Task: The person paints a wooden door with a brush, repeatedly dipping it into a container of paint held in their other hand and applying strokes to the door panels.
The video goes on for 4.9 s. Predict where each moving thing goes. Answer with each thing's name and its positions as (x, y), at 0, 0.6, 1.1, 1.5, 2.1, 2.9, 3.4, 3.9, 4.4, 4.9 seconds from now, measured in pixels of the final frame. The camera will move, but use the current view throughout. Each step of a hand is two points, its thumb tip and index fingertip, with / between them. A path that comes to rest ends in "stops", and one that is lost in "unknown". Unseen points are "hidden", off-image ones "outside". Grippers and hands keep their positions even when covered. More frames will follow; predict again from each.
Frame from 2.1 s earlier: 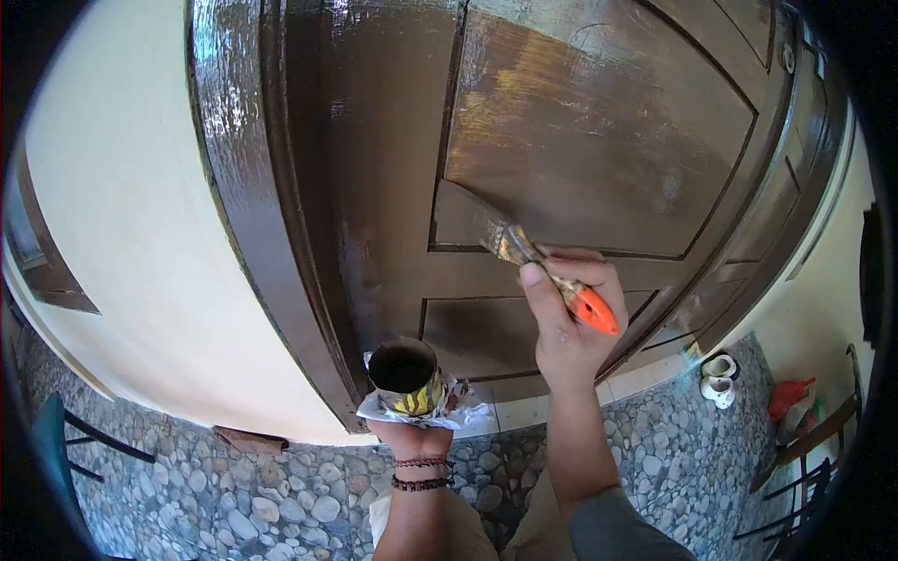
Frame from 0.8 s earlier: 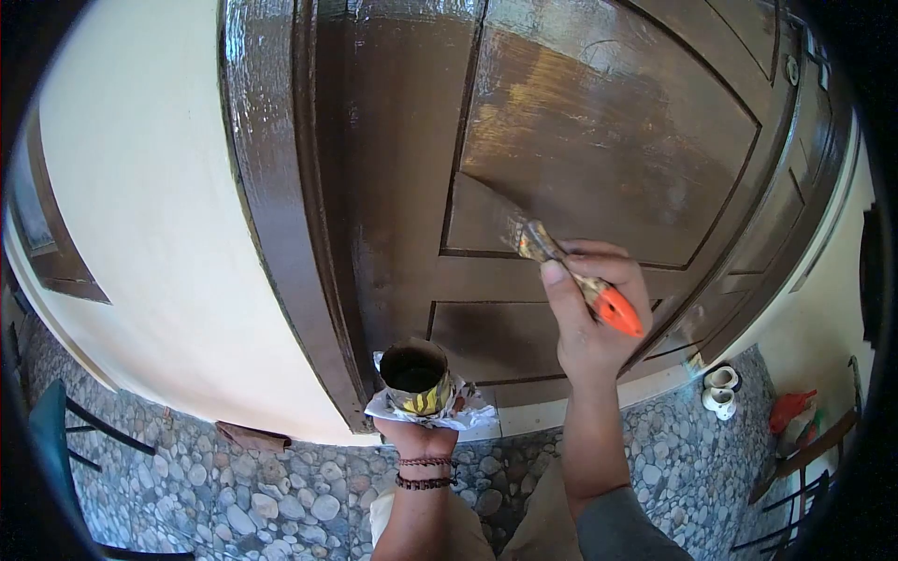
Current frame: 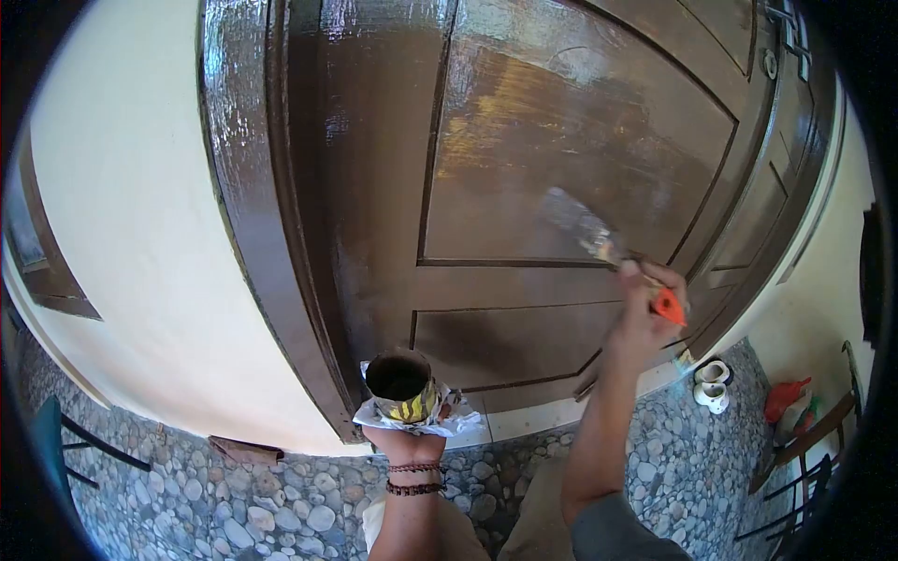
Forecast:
paintbrush with orange handle: (613, 252) (581, 257) (550, 259) (579, 278) (628, 296) (637, 278) (633, 279) (656, 284) (721, 308) (727, 284)
small paint can with paper wrap: (404, 390) (408, 390) (412, 392) (418, 391) (431, 392) (443, 390) (440, 391) (438, 392) (441, 392) (451, 391)
left hand: (366, 395)/(397, 373) (372, 392)/(403, 372) (376, 394)/(409, 375) (383, 393)/(419, 375) (401, 387)/(437, 376) (412, 383)/(449, 371) (408, 386)/(447, 372) (403, 388)/(442, 372) (409, 385)/(448, 373) (420, 386)/(456, 373)
right hand: (621, 266)/(635, 269) (593, 268)/(610, 267) (555, 267)/(569, 266) (593, 290)/(613, 286) (635, 311)/(647, 308) (638, 297)/(658, 298) (628, 298)/(647, 301) (650, 308)/(667, 311) (731, 323)/(733, 326) (730, 293)/(732, 294)

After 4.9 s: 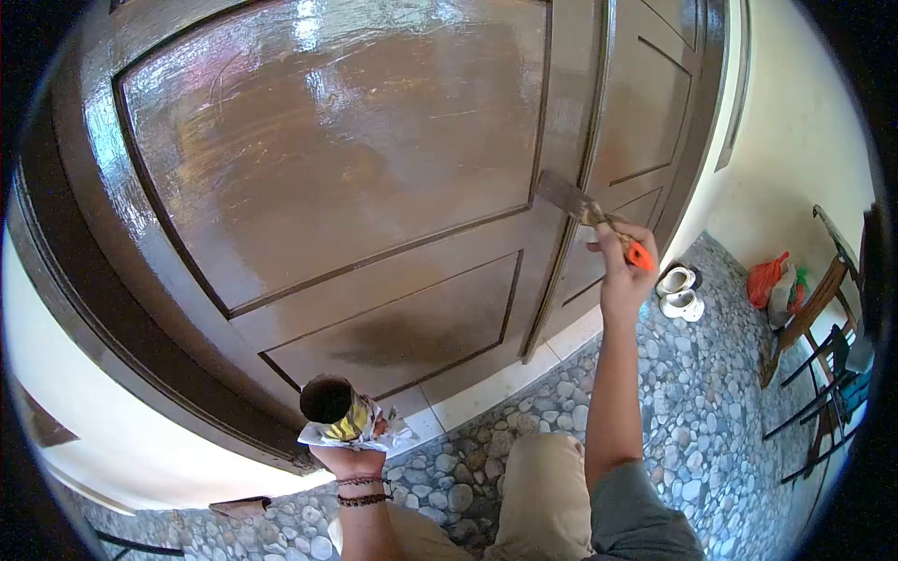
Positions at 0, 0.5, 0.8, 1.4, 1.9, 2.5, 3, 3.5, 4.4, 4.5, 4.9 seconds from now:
paintbrush with orange handle: (596, 217) (579, 221) (575, 212) (455, 359) (331, 436) (330, 436) (324, 430) (337, 423) (341, 434) stops
small paint can with paper wrap: (337, 411) (334, 412) (334, 413) (365, 416) (344, 437) (334, 436) (342, 415) stops
left hand: (309, 414)/(335, 394) (305, 415)/(333, 396) (305, 414)/(334, 396) (331, 413)/(344, 397) (299, 427)/(312, 401) (288, 431)/(300, 404) (300, 419)/(312, 404) unknown
right hand: (603, 227)/(609, 226) (598, 231)/(604, 227) (590, 216)/(596, 213) (486, 358)/(501, 331) (334, 448)/(326, 429) (326, 449)/(330, 425) (336, 444)/(317, 431) (356, 436)/(340, 426) (359, 445)/(346, 444) (355, 438)/(343, 434) (356, 438)/(352, 439)

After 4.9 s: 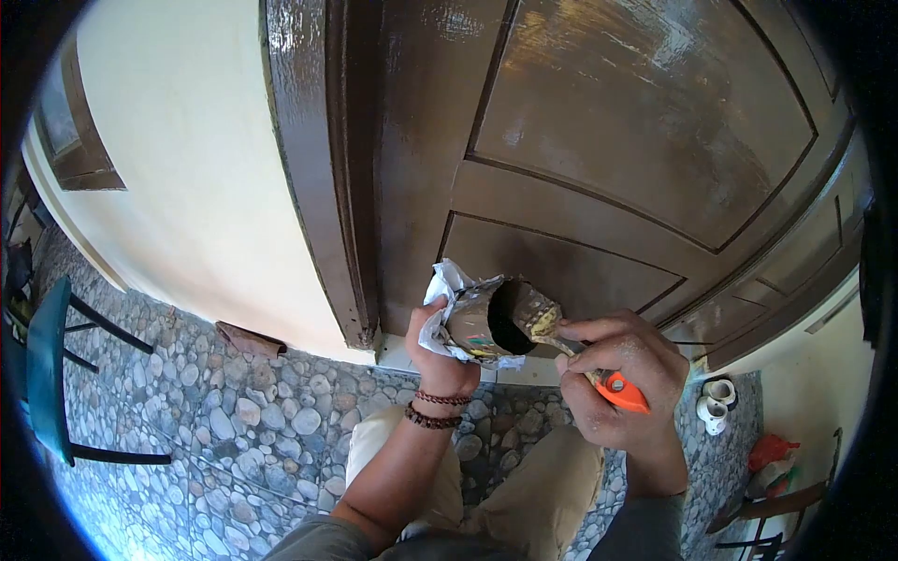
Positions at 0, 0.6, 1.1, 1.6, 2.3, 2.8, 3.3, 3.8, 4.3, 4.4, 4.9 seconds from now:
paintbrush with orange handle: (565, 346) (545, 363) (559, 351) (578, 353) (542, 353) (575, 348) (632, 321) (646, 236) (633, 118) (628, 114) (622, 126)
small paint can with paper wrap: (488, 318) (481, 316) (483, 320) (485, 319) (484, 315) (480, 316) (468, 310) (453, 318) (435, 315) (433, 316) (424, 313)
left hand: (431, 300)/(455, 282) (427, 304)/(449, 285) (420, 303)/(450, 283) (428, 302)/(454, 285) (429, 302)/(456, 286) (429, 301)/(452, 287) (417, 298)/(443, 285) (409, 301)/(444, 288) (384, 294)/(425, 282) (381, 295)/(422, 281) (373, 293)/(417, 279)
right hand: (569, 363)/(587, 364) (540, 393)/(558, 377) (547, 368)/(579, 355) (580, 371)/(612, 356) (529, 373)/(549, 360) (569, 369)/(592, 362) (658, 365)/(674, 339) (678, 285)/(691, 273) (664, 154)/(688, 150) (656, 147)/(680, 143) (640, 151)/(667, 158)

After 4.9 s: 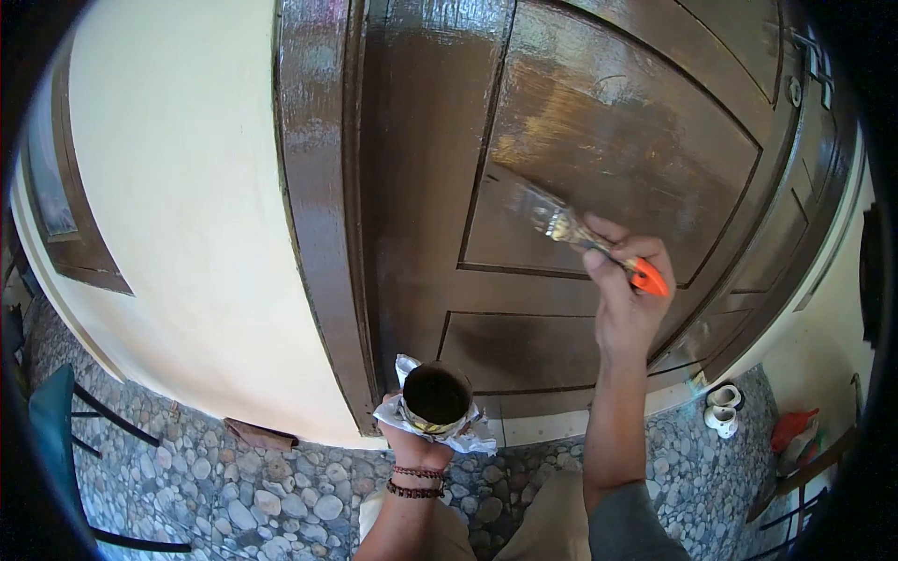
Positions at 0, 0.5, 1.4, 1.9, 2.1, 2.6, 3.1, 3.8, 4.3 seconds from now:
paintbrush with orange handle: (577, 234) (641, 258) (660, 253) (743, 292) (719, 279) (746, 288) (735, 281) (731, 288) (714, 265)
small paint can with paper wrap: (434, 401) (429, 402) (449, 399) (462, 398) (459, 399) (458, 398) (467, 399) (467, 402) (474, 401)
left hand: (387, 390)/(423, 374) (391, 391)/(421, 378) (414, 385)/(456, 371) (425, 384)/(469, 373) (422, 387)/(465, 375) (425, 384)/(466, 375) (432, 384)/(477, 377) stops
right hand: (593, 252)/(615, 251) (657, 280)/(674, 283) (666, 274)/(682, 272) (746, 309)/(750, 311) (712, 295)/(719, 292) (741, 300)/(748, 297) (733, 295)/(737, 292) (728, 305)/(731, 300) (708, 280)/(714, 276)

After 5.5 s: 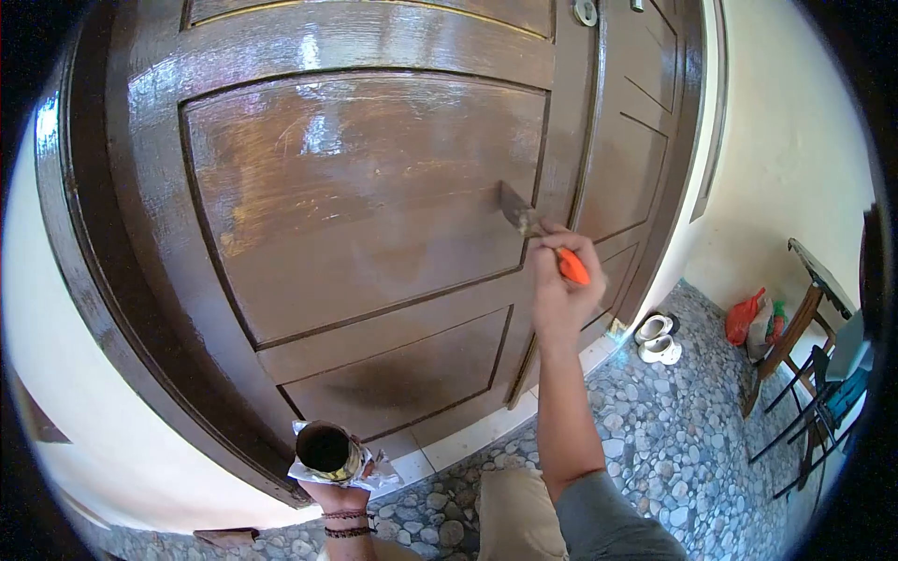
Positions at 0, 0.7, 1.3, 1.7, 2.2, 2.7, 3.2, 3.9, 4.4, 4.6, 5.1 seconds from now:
paintbrush with orange handle: (537, 233) (526, 216) (376, 260) (382, 250) (294, 286) (323, 267) (276, 275) (312, 247) (293, 259) (341, 245) (453, 239)
small paint can with paper wrap: (330, 453) (326, 454) (332, 455) (318, 456) (308, 462) (304, 466) (301, 465) (297, 464) (295, 465) (299, 466) (312, 458)
left hand: (295, 449)/(326, 432) (290, 451)/(320, 431) (292, 449)/(322, 432) (281, 450)/(313, 434) (269, 460)/(293, 441) (267, 464)/(290, 445) (264, 465)/(286, 447) (269, 462)/(285, 446) (262, 459)/(284, 443) (264, 461)/(287, 444) (275, 455)/(300, 438)
right hand: (541, 245)/(543, 239) (544, 225)/(553, 218) (370, 280)/(372, 269) (399, 269)/(396, 263) (298, 302)/(294, 292) (337, 278)/(347, 268) (288, 290)/(298, 279) (332, 255)/(340, 244) (308, 272)/(319, 260) (359, 254)/(371, 244) (467, 256)/(481, 249)

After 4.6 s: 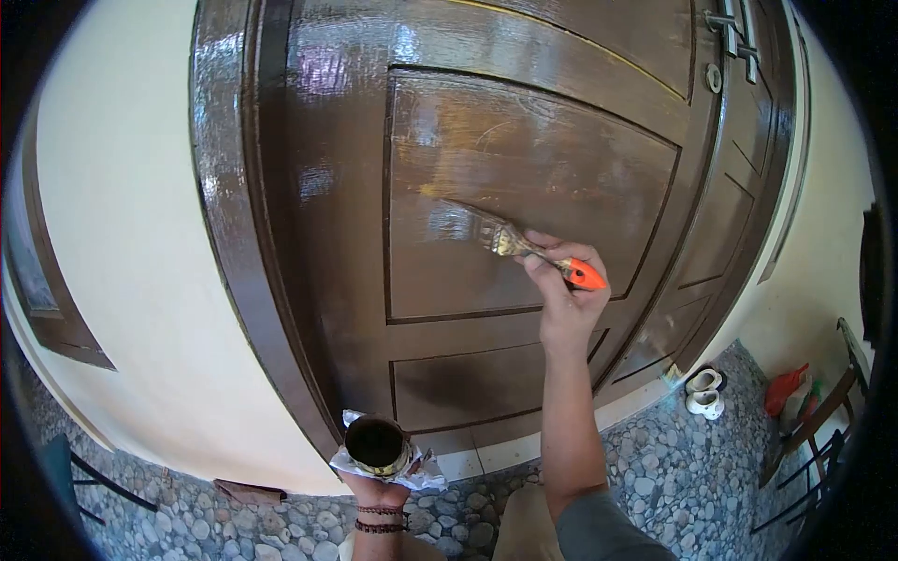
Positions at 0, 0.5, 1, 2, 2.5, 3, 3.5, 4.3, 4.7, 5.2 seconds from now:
paintbrush with orange handle: (516, 245) (612, 263) (470, 274) (573, 387) (599, 431) (618, 425) (609, 338) (617, 284) (657, 307) (498, 308)
small paint can with paper wrap: (379, 449) (395, 442) (392, 437) (419, 439) (501, 442) (512, 445) (513, 444) (496, 451) (492, 450) (500, 456)
left hand: (341, 437)/(373, 425) (354, 433)/(387, 421) (358, 432)/(384, 418) (386, 428)/(422, 416) (454, 433)/(494, 418) (474, 433)/(509, 423) (477, 429)/(513, 421) (457, 434)/(497, 427) (452, 436)/(491, 427) (460, 443)/(494, 430)
right hand: (532, 258)/(547, 251) (621, 280)/(634, 277) (464, 290)/(468, 278) (599, 399)/(612, 385) (618, 430)/(624, 424) (635, 427)/(640, 421) (629, 351)/(641, 340) (633, 298)/(643, 291) (673, 325)/(682, 324) (509, 323)/(528, 310)

